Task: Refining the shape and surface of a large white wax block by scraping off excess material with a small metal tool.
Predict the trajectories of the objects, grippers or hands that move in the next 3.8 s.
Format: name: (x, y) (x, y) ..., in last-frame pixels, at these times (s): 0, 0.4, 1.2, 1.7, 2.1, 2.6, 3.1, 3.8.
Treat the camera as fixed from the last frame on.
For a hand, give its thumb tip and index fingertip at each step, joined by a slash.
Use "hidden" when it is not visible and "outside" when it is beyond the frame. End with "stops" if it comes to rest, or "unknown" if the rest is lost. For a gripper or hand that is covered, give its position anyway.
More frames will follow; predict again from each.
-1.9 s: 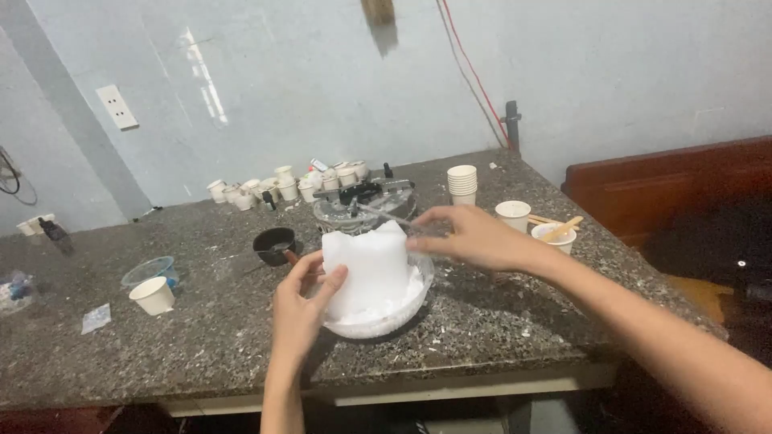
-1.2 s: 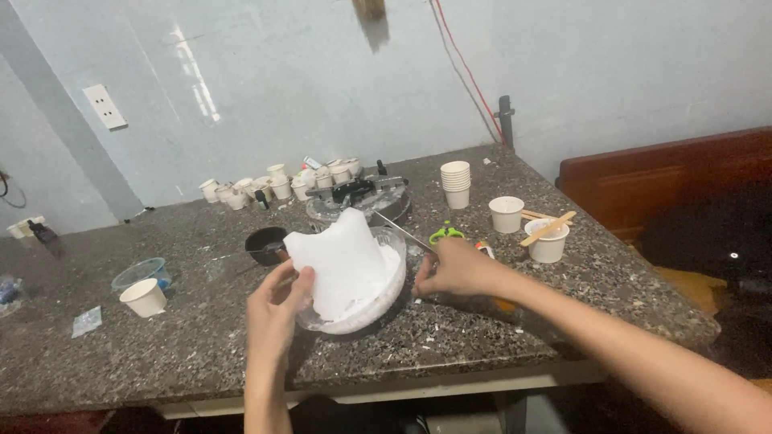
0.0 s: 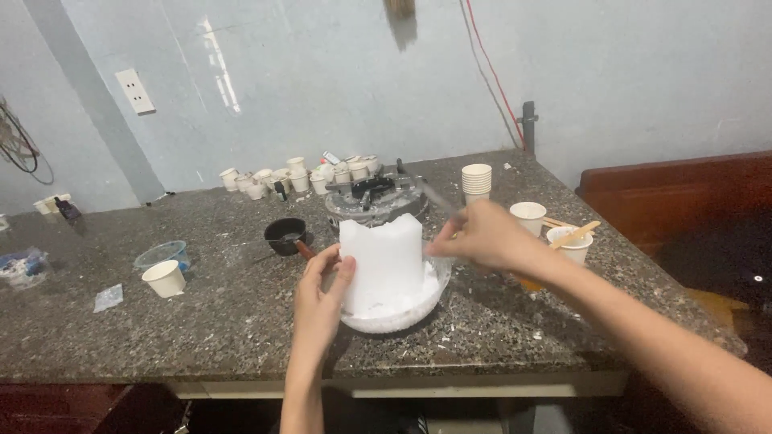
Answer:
small knife with orange handle: (452, 210) (452, 202) (419, 238) (422, 253) (423, 253) (424, 251) (420, 240) (416, 210)
right hand: (425, 250)/(436, 265) (431, 225)/(441, 253) (432, 246)/(418, 226) (438, 263)/(408, 226) (440, 263)/(408, 225) (440, 260)/(411, 223) (434, 249)/(408, 231) (426, 242)/(414, 203)

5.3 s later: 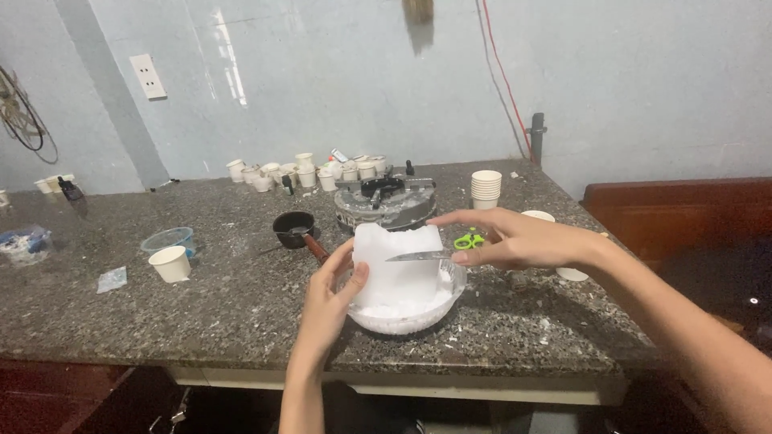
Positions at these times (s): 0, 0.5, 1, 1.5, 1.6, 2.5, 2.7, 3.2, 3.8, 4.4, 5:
small knife with orange handle: (435, 254) (433, 255) (435, 251) (431, 246) (430, 244) (423, 213) (419, 213) (435, 250) (440, 258) (440, 257) (435, 254)
right hand: (457, 258)/(430, 224) (453, 258)/(427, 221) (457, 259)/(426, 224) (453, 251)/(424, 231) (454, 249)/(433, 229) (447, 237)/(437, 218) (439, 240)/(436, 208) (458, 244)/(444, 210) (465, 265)/(437, 231) (469, 267)/(438, 235) (464, 261)/(436, 237)

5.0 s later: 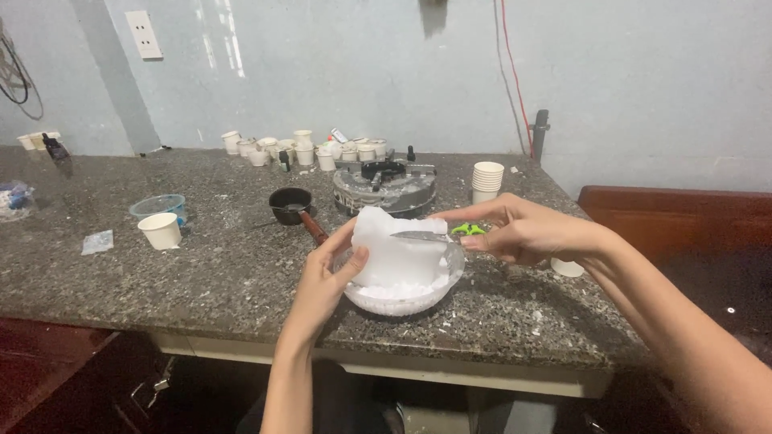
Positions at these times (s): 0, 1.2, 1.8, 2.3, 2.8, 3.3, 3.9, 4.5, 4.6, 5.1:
small knife with orange handle: (435, 237) (426, 227) (427, 222) (422, 220) (420, 216) (423, 215) (412, 212) (415, 220) (416, 219) (433, 234)
right hand: (464, 246)/(437, 221) (459, 239)/(438, 223) (449, 232)/(438, 219) (448, 230)/(436, 217) (447, 228)/(436, 216) (443, 227)/(434, 213) (428, 223)/(423, 205) (433, 231)/(440, 218) (432, 223)/(441, 228) (446, 232)/(433, 213)

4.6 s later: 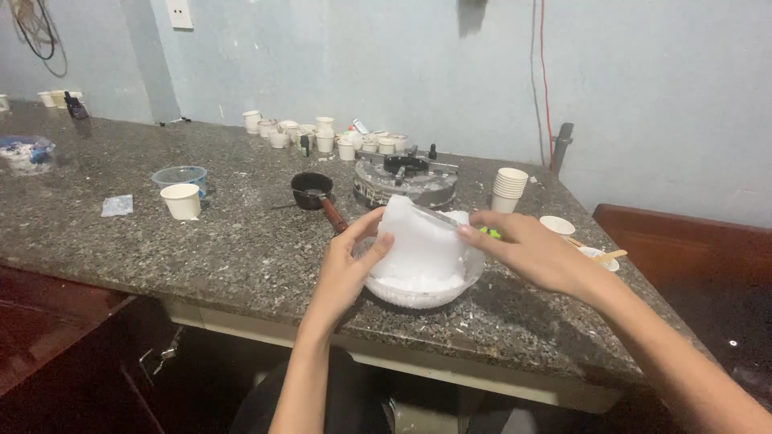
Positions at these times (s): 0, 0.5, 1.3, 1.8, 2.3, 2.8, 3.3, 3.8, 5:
small knife with orange handle: (444, 217) (461, 233) (464, 248) (467, 243) (466, 244) (468, 241) (466, 241) (467, 239) (457, 225)
right hand: (463, 222)/(466, 229) (477, 232)/(461, 212) (489, 260)/(465, 216) (490, 256)/(465, 214) (486, 249)/(462, 208) (490, 248)/(465, 208) (491, 252)/(466, 213) (488, 248)/(462, 214) (492, 240)/(468, 219)

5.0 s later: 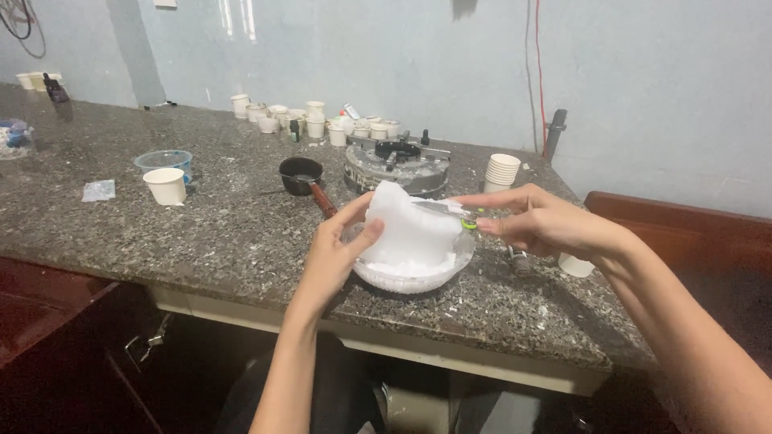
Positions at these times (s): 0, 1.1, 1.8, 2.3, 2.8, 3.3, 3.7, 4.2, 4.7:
small knife with orange handle: (449, 210) (441, 202) (442, 203) (447, 205) (455, 205) (473, 214) (474, 210) (460, 220) (456, 227)
right hand: (483, 224)/(459, 204) (477, 217)/(458, 204) (460, 215)/(458, 193) (471, 219)/(469, 186) (470, 224)/(477, 180) (496, 227)/(512, 193) (493, 228)/(509, 205) (480, 221)/(469, 201) (476, 226)/(461, 200)

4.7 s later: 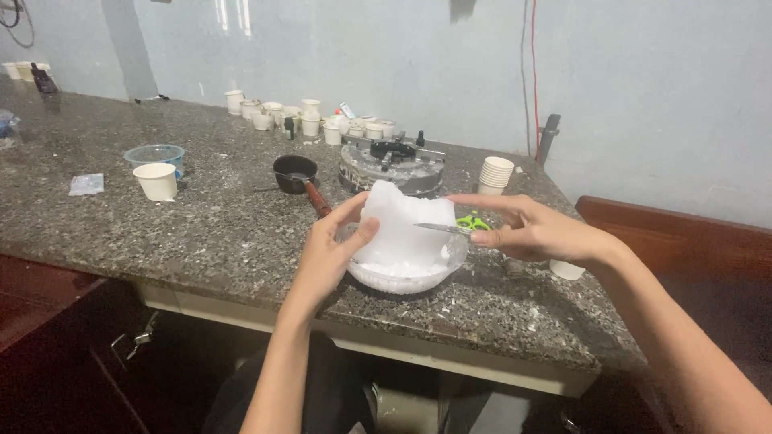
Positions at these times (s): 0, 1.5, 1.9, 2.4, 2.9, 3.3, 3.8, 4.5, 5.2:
small knife with orange handle: (451, 229) (442, 220) (440, 217) (438, 213) (437, 212) (437, 209) (437, 206) (478, 224) (453, 239)
right hand: (471, 228)/(457, 202) (475, 233)/(451, 208) (472, 233)/(451, 209) (474, 226)/(453, 210) (470, 224)/(451, 212) (465, 222)/(450, 211) (458, 216)/(448, 210) (461, 223)/(460, 167) (470, 243)/(475, 255)

